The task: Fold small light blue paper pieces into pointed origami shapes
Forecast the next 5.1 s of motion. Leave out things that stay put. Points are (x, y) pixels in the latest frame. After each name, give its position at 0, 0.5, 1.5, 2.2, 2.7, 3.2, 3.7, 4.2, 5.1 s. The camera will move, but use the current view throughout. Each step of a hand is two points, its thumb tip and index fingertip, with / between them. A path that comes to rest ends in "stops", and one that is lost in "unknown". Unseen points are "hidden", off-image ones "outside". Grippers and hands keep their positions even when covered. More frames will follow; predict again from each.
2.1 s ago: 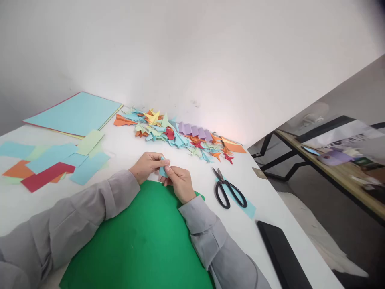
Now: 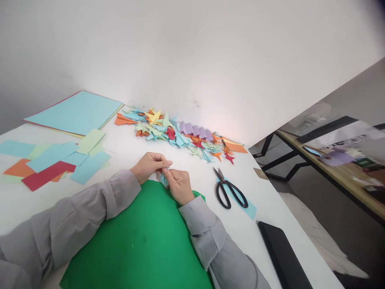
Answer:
small folded light blue paper: (164, 178) (163, 181) (169, 176) (169, 175) (168, 174) (169, 170) (164, 172) stops
left hand: (174, 162)/(165, 169) (175, 164)/(165, 171) (176, 174)/(172, 171) (175, 177)/(173, 171) (176, 171)/(171, 170) (176, 169)/(170, 168) (175, 164)/(166, 168) (173, 161)/(170, 165) (173, 160)/(169, 165)
right hand: (164, 169)/(170, 186) (164, 169)/(171, 187) (172, 163)/(166, 171) (177, 159)/(165, 169) (172, 162)/(174, 180) (174, 160)/(173, 178) (163, 168)/(172, 183) (162, 169)/(173, 184) (163, 169)/(170, 186)

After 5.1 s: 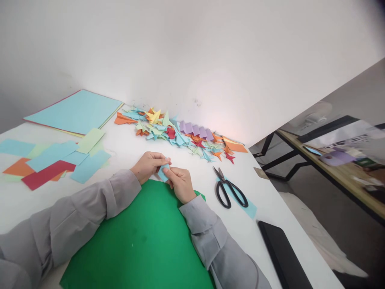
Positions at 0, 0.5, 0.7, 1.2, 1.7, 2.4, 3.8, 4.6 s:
small folded light blue paper: (164, 172) (163, 174) (162, 175) (165, 179) (162, 177) (162, 170) (161, 173) (175, 160)
left hand: (173, 159)/(170, 165) (172, 162)/(169, 162) (172, 162)/(170, 162) (174, 165)/(170, 166) (173, 164)/(174, 156) (172, 161)/(172, 156) (171, 158)/(168, 157) (170, 158)/(168, 156)
right hand: (164, 168)/(170, 185) (162, 170)/(170, 186) (164, 168)/(168, 183) (165, 170)/(170, 186) (163, 170)/(172, 185) (163, 169)/(172, 184) (162, 170)/(170, 185) (175, 158)/(177, 163)

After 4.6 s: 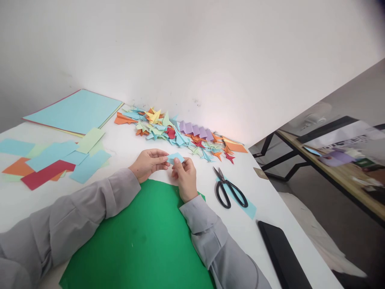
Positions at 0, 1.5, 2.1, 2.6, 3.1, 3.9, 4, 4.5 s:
small folded light blue paper: (174, 160) (175, 162) (172, 163) (170, 162) (171, 164) stops
left hand: (170, 158)/(168, 155) (176, 167)/(170, 170) (177, 162)/(173, 165) (172, 161)/(169, 158) (174, 162)/(170, 157) (170, 160)/(171, 158) (170, 160)/(171, 158) (169, 158)/(169, 155)
right hand: (175, 158)/(177, 163) (180, 157)/(179, 171) (178, 157)/(179, 163) (172, 162)/(174, 158) stops

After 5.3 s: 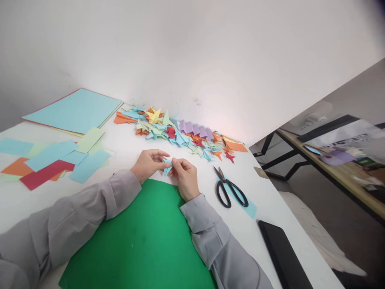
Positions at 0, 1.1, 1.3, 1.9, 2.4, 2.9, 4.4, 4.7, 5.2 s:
left hand: (174, 165)/(170, 157) (173, 162)/(168, 155) (172, 160)/(168, 158) (171, 162)/(168, 155) (171, 158)/(167, 155) (170, 158)/(168, 154) (170, 166)/(170, 158) (172, 165)/(172, 159) (171, 158)/(169, 157)

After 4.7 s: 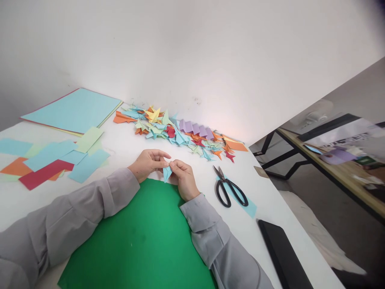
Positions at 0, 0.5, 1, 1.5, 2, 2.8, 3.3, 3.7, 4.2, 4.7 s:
small folded light blue paper: (167, 172) (169, 167) (168, 168) (169, 162) (165, 158) (169, 160) (168, 163) (168, 164) (171, 160) (170, 161)
left hand: (171, 164)/(171, 158) (170, 157)/(168, 156) (172, 158)/(169, 158) (171, 157)/(168, 155) (166, 150)/(160, 150) (167, 161)/(169, 156) (171, 157)/(167, 161) (170, 162)/(165, 163) (167, 161)/(170, 157) (168, 160)/(167, 157)
right hand: (170, 162)/(171, 172) (174, 157)/(171, 171) (171, 158)/(170, 173) (170, 158)/(169, 167) (165, 162)/(168, 161) (166, 162)/(173, 159) (167, 164)/(173, 162) (169, 163)/(172, 160) (176, 161)/(178, 152) (171, 161)/(172, 156)

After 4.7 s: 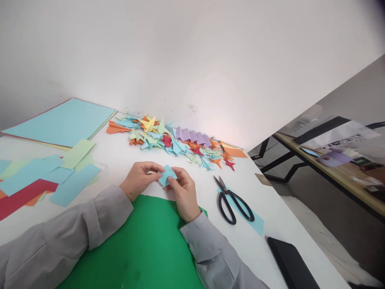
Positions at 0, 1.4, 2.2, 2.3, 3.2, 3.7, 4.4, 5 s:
small folded light blue paper: (167, 176) (163, 183) (165, 183) (165, 183) (165, 181) (165, 177) stops
left hand: (164, 175)/(164, 172) (166, 178)/(165, 176) (165, 176)/(164, 180) (164, 175)/(164, 177) (164, 182)/(169, 177) (165, 181)/(169, 173) (167, 181)/(164, 174) (170, 177)/(161, 175)

